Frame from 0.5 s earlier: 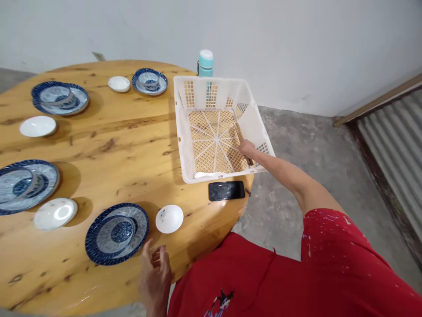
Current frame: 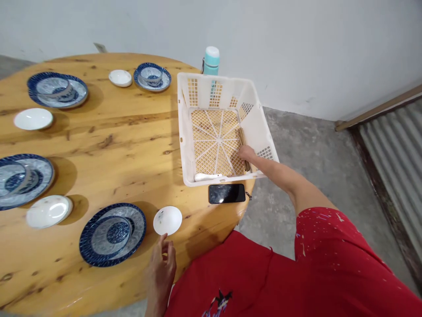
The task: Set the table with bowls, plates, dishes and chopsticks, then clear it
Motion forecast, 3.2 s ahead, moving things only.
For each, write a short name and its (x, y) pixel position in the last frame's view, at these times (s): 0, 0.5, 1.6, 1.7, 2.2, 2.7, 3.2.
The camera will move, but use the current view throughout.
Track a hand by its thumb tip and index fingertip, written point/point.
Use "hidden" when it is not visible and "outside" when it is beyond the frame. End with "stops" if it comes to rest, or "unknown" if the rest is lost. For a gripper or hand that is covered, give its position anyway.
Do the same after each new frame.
left hand: (172, 243)/(168, 234) (171, 243)/(170, 237) (165, 259)/(167, 252) (166, 260)/(168, 253) (137, 284)/(145, 274) (112, 314)/(123, 300) outside/(143, 309)
right hand: (235, 153)/(238, 155) (237, 151)/(241, 154) (244, 156)/(238, 150) (232, 177)/(226, 171) (190, 253)/(194, 244) (175, 279)/(175, 279) (191, 260)/(188, 258)

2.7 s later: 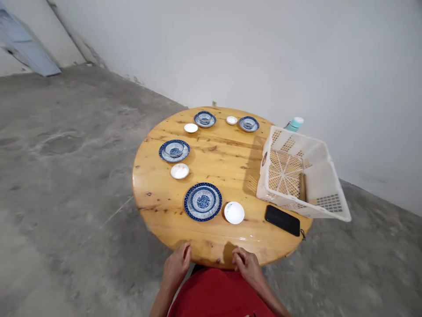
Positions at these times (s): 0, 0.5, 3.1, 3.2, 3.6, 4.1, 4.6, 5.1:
left hand: (190, 248)/(194, 246) (202, 266)/(204, 263) unknown
right hand: (238, 253)/(233, 256) (249, 249)/(243, 249) (129, 161)/(126, 161) (127, 156)/(124, 156) (116, 141)/(114, 140) (139, 137)/(138, 136) (148, 121)/(147, 121) (149, 110)/(149, 110)

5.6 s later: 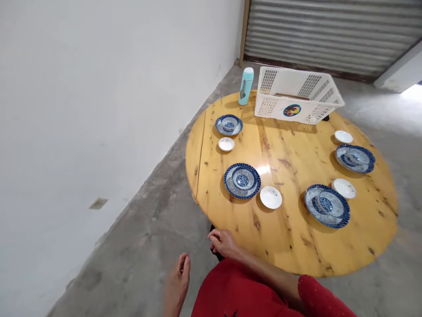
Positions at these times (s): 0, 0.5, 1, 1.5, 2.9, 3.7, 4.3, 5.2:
blue and white patterned bowl: (229, 123) (229, 123) (229, 123) (229, 122) (244, 177) (242, 177) (229, 202) outside
blue and white patterned bowl: (242, 179) (242, 179) (242, 179) (242, 179) (242, 179) (241, 178) (227, 202) outside
left hand: (190, 255)/(185, 248) (197, 166)/(199, 171) unknown
right hand: (211, 238)/(206, 240) (225, 191)/(221, 194) (218, 165)/(218, 169) (216, 160)/(214, 164) (252, 184)/(257, 186) (248, 186)/(246, 185) (235, 214)/(234, 213) outside

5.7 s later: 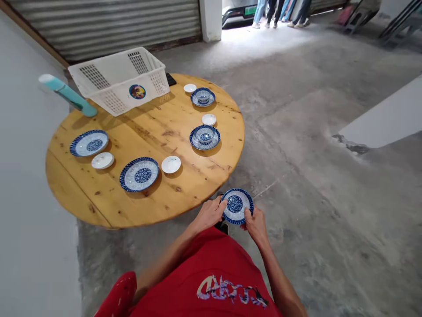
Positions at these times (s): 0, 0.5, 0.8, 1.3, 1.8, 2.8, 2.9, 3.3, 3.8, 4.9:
blue and white patterned bowl: (236, 205) (218, 144) (207, 131) (204, 133) (203, 133) (224, 133) (232, 132) (272, 115) (257, 99) (201, 89)
blue and white patterned bowl: (236, 207) (219, 146) (207, 132) (204, 134) (203, 134) (224, 134) (232, 132) (272, 115) (257, 99) (202, 89)
blue and white patterned bowl: (205, 135) (205, 135) (205, 135) (205, 135) (205, 135) (224, 134) (232, 132) (272, 116) (257, 99) (203, 89)
left hand: (227, 201)/(227, 208) (207, 145)/(209, 149) (197, 132)/(197, 135) (196, 134)/(191, 134) (196, 135)/(192, 137) (215, 134)/(215, 136) (224, 131)/(225, 133) (264, 114)/(262, 116) (251, 98)/(249, 102) (199, 90)/(198, 96)
right hand: (246, 208)/(242, 211) (226, 142)/(227, 148) (216, 128)/(215, 133) (211, 128)/(211, 127) (209, 129)/(209, 127) (227, 130)/(226, 134) unknown

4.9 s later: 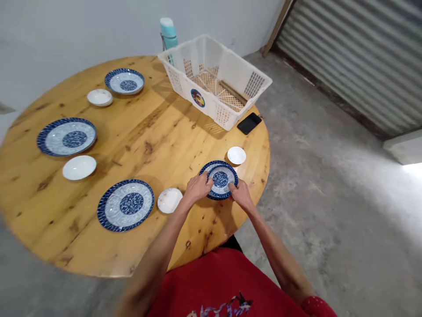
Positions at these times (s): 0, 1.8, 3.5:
blue and white patterned bowl: (221, 179) (221, 177) (331, 172)
blue and white patterned bowl: (221, 180) (220, 179) (330, 172)
blue and white patterned bowl: (221, 182) (219, 181) (326, 173)
blue and white patterned bowl: (220, 183) (217, 184) (322, 173)
left hand: (210, 178)/(209, 177) (214, 176)/(212, 176) (318, 171)/(310, 164)
right hand: (230, 184)/(228, 185) (225, 184)/(222, 177) (326, 178)/(318, 171)

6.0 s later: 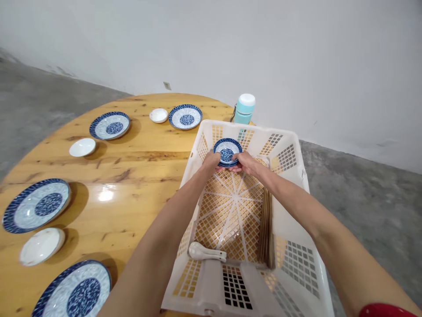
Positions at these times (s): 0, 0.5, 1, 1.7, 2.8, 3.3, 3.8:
right hand: (230, 160)/(229, 159) (237, 156)/(239, 162) (233, 196)/(232, 189) unknown

